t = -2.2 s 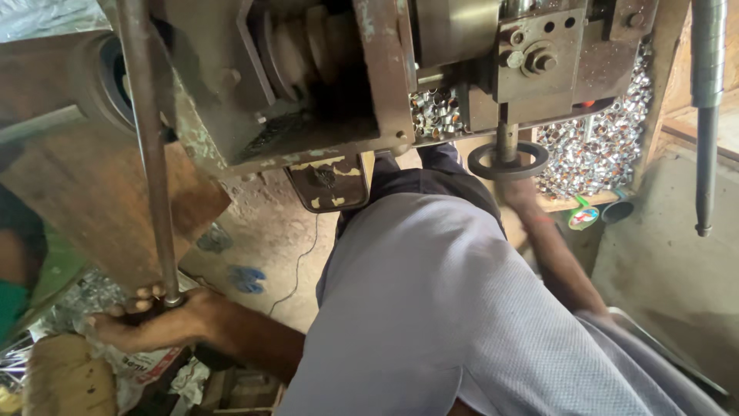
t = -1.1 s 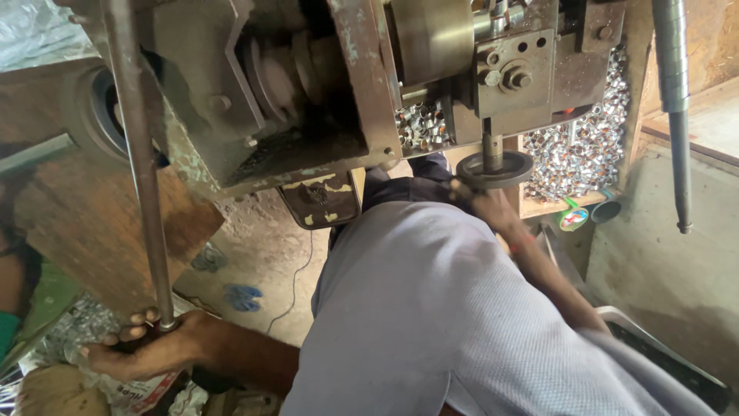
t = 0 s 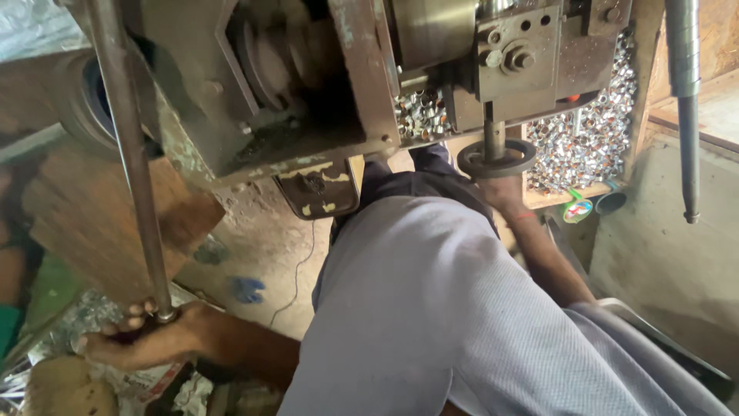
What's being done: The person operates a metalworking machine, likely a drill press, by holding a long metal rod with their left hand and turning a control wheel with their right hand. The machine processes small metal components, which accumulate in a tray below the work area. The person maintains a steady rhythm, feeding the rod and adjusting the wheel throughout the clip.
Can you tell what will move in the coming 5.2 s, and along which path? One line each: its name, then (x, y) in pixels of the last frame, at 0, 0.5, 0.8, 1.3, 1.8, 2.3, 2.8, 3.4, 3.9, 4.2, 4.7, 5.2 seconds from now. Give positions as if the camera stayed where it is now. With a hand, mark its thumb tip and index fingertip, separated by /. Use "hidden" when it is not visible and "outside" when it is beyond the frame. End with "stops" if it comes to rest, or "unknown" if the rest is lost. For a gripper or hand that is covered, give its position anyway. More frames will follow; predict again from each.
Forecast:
left hand: (82, 343)/(110, 330) (101, 342)/(121, 329) (84, 346)/(111, 328) (78, 346)/(106, 331) (80, 346)/(109, 328) (77, 342)/(107, 330) (99, 338)/(120, 326) (74, 341)/(107, 329) stops
right hand: (475, 162)/(479, 167) (486, 166)/(479, 157) (475, 179)/(475, 169) (519, 152)/(497, 170) (554, 140)/(524, 170) (500, 155)/(496, 160) (487, 163)/(480, 151) (473, 170)/(471, 179) (550, 137)/(514, 164) (509, 158)/(494, 174) (481, 181)/(478, 181) (464, 173)/(465, 169)

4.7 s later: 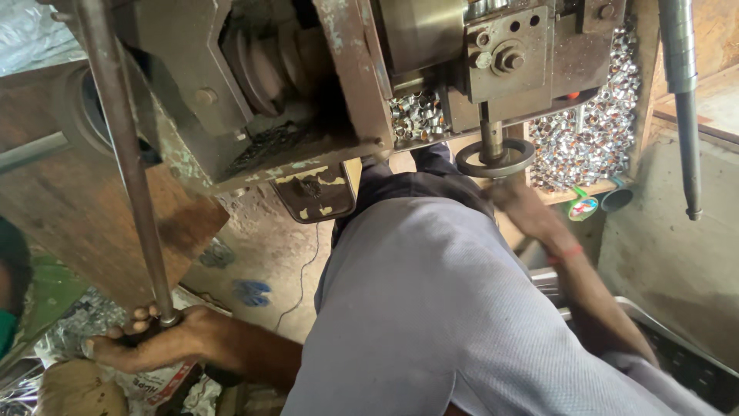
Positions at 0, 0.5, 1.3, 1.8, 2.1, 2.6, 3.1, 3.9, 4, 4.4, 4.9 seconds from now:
right hand: (487, 185)/(483, 185) (469, 177)/(470, 173) (555, 145)/(516, 159) (482, 170)/(478, 178) (508, 173)/(499, 171) (481, 172)/(477, 159) (472, 173)/(470, 174) (538, 152)/(513, 177) (497, 169)/(487, 178) (506, 181)/(500, 184) (471, 171)/(465, 163)

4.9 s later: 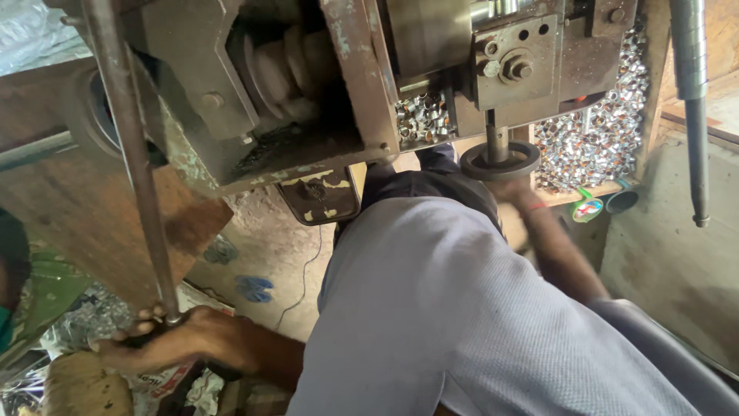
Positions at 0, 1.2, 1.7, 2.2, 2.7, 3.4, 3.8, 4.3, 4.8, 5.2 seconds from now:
long steel lever with black handle: (139, 161) (137, 167) (144, 165) (155, 162) (149, 162) (152, 162) (145, 161) (152, 164) stops
left hand: (99, 348)/(121, 335) (95, 350)/(120, 334) (99, 351)/(112, 329) (116, 344)/(140, 324) (97, 347)/(121, 329) (100, 343)/(125, 328) (100, 345)/(122, 331) (120, 341)/(133, 329) (98, 349)/(124, 334) (105, 348)/(131, 332)
right hand: (476, 170)/(468, 162) (562, 149)/(534, 174) (514, 165)/(509, 161) (492, 166)/(480, 155) (485, 163)/(480, 161) (564, 144)/(534, 172) (464, 165)/(467, 166) (481, 175)/(470, 163) (510, 168)/(506, 162) (539, 154)/(510, 160)

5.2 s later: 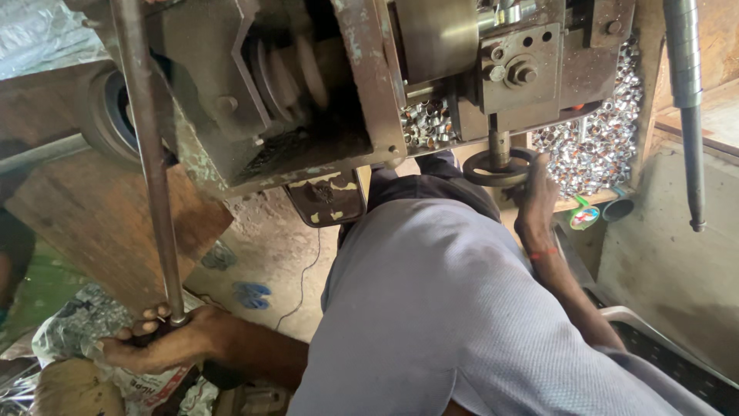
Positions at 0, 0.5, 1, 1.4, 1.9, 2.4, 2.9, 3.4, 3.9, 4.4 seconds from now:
long steel lever with black handle: (154, 163) (152, 166) (149, 167) (154, 165) (147, 165) (152, 165) (146, 166) (136, 163) (142, 163) (146, 162)
left hand: (101, 348)/(128, 333) (100, 348)/(125, 335) (96, 350)/(125, 340) (110, 349)/(133, 338) (90, 353)/(119, 340) (97, 349)/(121, 334) stops
right hand: (537, 160)/(508, 166) (557, 153)/(525, 182) (517, 178)/(512, 175) (492, 178)/(477, 172) (487, 172)/(488, 159) (556, 158)/(520, 177) (477, 182)/(480, 181) (463, 192)/(461, 182) (485, 191)/(474, 183) (530, 162)/(499, 179)

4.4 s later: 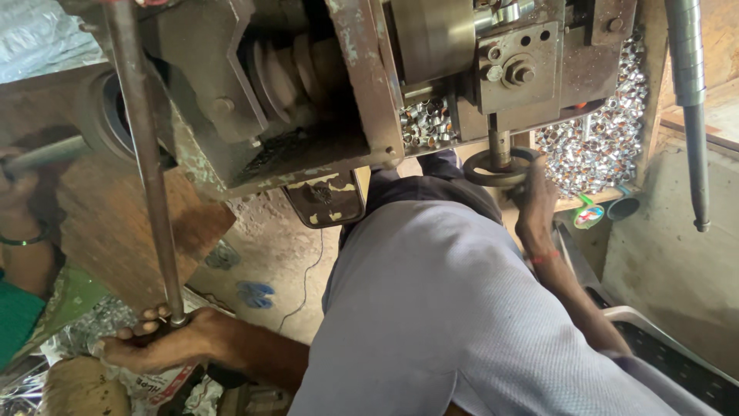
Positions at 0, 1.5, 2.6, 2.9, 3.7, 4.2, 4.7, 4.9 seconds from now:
right hand: (536, 161)/(504, 178) (473, 179)/(474, 172) (559, 147)/(526, 179) (470, 178)/(475, 170) (469, 184)/(472, 174) (489, 183)/(481, 193) (562, 148)/(529, 175) (536, 163)/(509, 191)

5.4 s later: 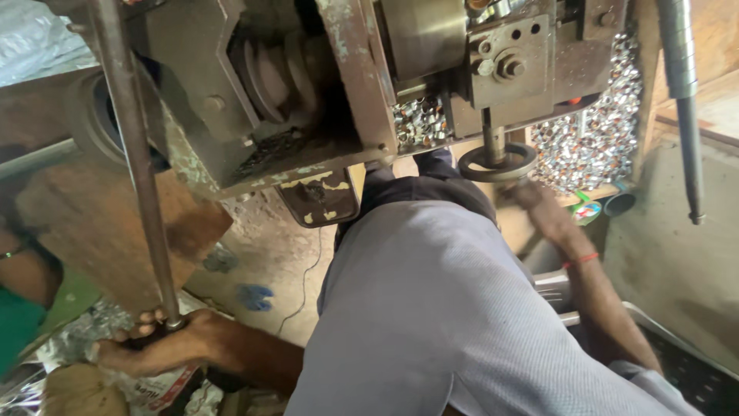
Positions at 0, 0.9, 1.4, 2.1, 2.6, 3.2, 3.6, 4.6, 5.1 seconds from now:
left hand: (93, 351)/(118, 334) (93, 349)/(123, 331) (97, 347)/(129, 337) (102, 342)/(124, 332) (120, 344)/(130, 328) (102, 351)/(123, 335) stops
right hand: (505, 187)/(497, 189) (483, 170)/(485, 166) (559, 151)/(523, 166) (490, 171)/(499, 168) (500, 174)/(483, 167) (488, 171)/(490, 160) (564, 152)/(523, 160) (495, 195)/(485, 191) (474, 184)/(474, 177)

